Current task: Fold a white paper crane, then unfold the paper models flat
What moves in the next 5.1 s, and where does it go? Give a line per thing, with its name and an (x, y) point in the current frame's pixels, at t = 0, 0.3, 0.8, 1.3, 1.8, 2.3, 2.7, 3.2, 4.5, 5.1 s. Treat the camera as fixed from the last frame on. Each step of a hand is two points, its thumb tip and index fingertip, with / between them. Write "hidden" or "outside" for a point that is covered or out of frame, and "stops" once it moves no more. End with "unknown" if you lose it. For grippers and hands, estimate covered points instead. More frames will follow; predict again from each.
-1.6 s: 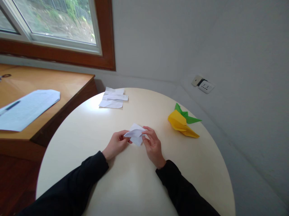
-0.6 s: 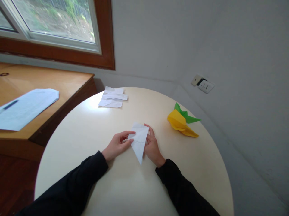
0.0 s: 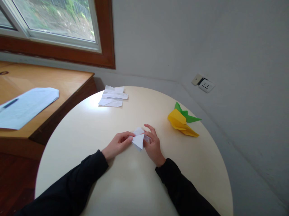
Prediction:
white origami paper square: (139, 139) (139, 142) (139, 143) (139, 147) (138, 147) (138, 146) (138, 138) (140, 135) (140, 135) (138, 134)
left hand: (134, 137)/(137, 139) (136, 139)/(137, 139) (136, 137)/(133, 145) (136, 139)/(131, 147) (136, 143)/(133, 146) (137, 143)/(132, 145) (134, 137)/(132, 140) (133, 140)/(134, 138) (133, 137)/(132, 139) (132, 134)/(129, 133)
right hand: (140, 137)/(140, 139) (139, 137)/(138, 134) (139, 138)/(140, 129) (137, 142)/(139, 143) (136, 143)/(139, 141) (139, 141)/(139, 139) (147, 134)/(149, 132) (135, 141)/(135, 136) (137, 138)/(134, 139) (141, 133)/(141, 138)

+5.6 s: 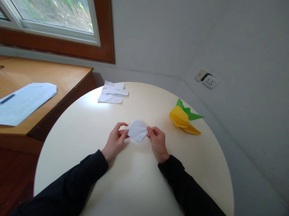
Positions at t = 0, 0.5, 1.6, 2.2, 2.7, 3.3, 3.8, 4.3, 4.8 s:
white origami paper square: (137, 131) (134, 128) (131, 140) (131, 141) (132, 142) stops
left hand: (131, 129)/(128, 127) (127, 127)/(126, 123) (132, 134)/(127, 131) (134, 134)/(133, 132) (132, 132)/(133, 134) (131, 132)/(130, 136) (131, 132)/(129, 137) (131, 132)/(129, 137) (131, 132)/(129, 135)
right hand: (148, 127)/(148, 134) (150, 125)/(151, 133) (146, 129)/(142, 129) (136, 138)/(138, 131) (137, 137)/(138, 134) (137, 138)/(137, 135) stops

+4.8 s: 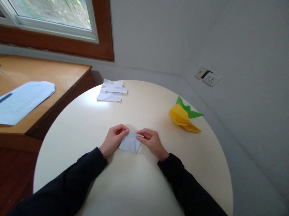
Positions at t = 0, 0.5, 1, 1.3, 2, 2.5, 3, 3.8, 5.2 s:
white origami paper square: (131, 142) (130, 142) (130, 142) (131, 141) (137, 134) (135, 132) (135, 130) stops
left hand: (130, 130)/(128, 134) (130, 130)/(127, 134) (129, 130)/(127, 135) (127, 127)/(127, 133) (132, 131)/(131, 123) (128, 130)/(130, 129) (127, 130)/(130, 124) (131, 132)/(132, 123) (133, 133)/(132, 122)
right hand: (136, 138)/(136, 135) (136, 138)/(136, 135) (136, 138)/(136, 134) (136, 137)/(136, 134) (141, 130)/(143, 127) (146, 129)/(142, 126) (145, 131)/(142, 125) (142, 131)/(139, 127) (140, 131)/(140, 124)

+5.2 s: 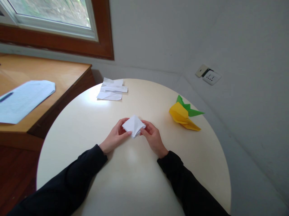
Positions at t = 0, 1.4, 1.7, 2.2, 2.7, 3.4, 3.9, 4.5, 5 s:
left hand: (133, 131)/(131, 120) (131, 130)/(132, 122) (130, 131)/(131, 121) (130, 129)/(129, 120) (133, 133)/(127, 127) (126, 134)/(132, 125) (130, 127)/(128, 126) (128, 130)/(131, 125) (133, 135)/(133, 120)
right hand: (140, 129)/(140, 122) (139, 129)/(136, 123) (141, 127)/(137, 126) (139, 129)/(138, 126) (140, 130)/(138, 129) (143, 131)/(138, 123) (137, 136)/(128, 133) (140, 132)/(139, 125) (140, 134)/(143, 117)

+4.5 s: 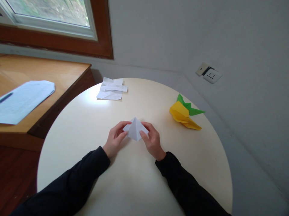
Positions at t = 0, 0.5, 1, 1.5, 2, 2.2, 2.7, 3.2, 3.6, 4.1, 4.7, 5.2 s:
white origami paper square: (136, 129) (136, 126) (134, 126) (133, 127) (135, 127) (135, 128) (136, 129) (134, 120) (133, 129) (132, 132) (135, 123) (134, 126)
left hand: (129, 130)/(131, 124) (134, 135)/(134, 119) (131, 130)/(134, 127) (131, 127)/(134, 127) (127, 124)/(130, 124) (123, 123)/(126, 122) (122, 120)/(121, 120) (121, 119)/(120, 116) (121, 123)/(124, 121) (119, 120)/(123, 119) (128, 128)/(129, 120) (129, 128)/(129, 123)
right hand: (141, 132)/(140, 125) (141, 134)/(143, 117) (139, 134)/(140, 119) (136, 135)/(138, 120) (144, 127)/(142, 122) (149, 126)/(146, 123) (151, 122)/(154, 117) (144, 126)/(143, 120) (145, 128)/(141, 126) (145, 126)/(142, 125) (144, 126)/(143, 122) (141, 129)/(140, 122)

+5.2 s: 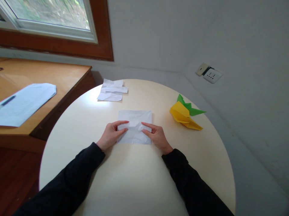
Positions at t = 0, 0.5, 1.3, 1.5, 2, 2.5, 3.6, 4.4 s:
white origami paper square: (135, 127) (134, 129) (135, 128) (135, 128) (134, 130) (135, 128) (132, 137) (132, 143)
left hand: (129, 129)/(129, 124) (129, 127)/(129, 125) (128, 128)/(129, 128) (128, 127)/(129, 127) (127, 126)/(126, 126) (127, 128)/(130, 126) (129, 156)/(135, 143) (127, 155)/(129, 142)
right hand: (142, 130)/(141, 123) (142, 130)/(141, 125) (142, 128)/(141, 126) (142, 128)/(141, 127) (142, 128)/(141, 129) (140, 132)/(140, 122) (133, 156)/(129, 142) (134, 159)/(133, 145)

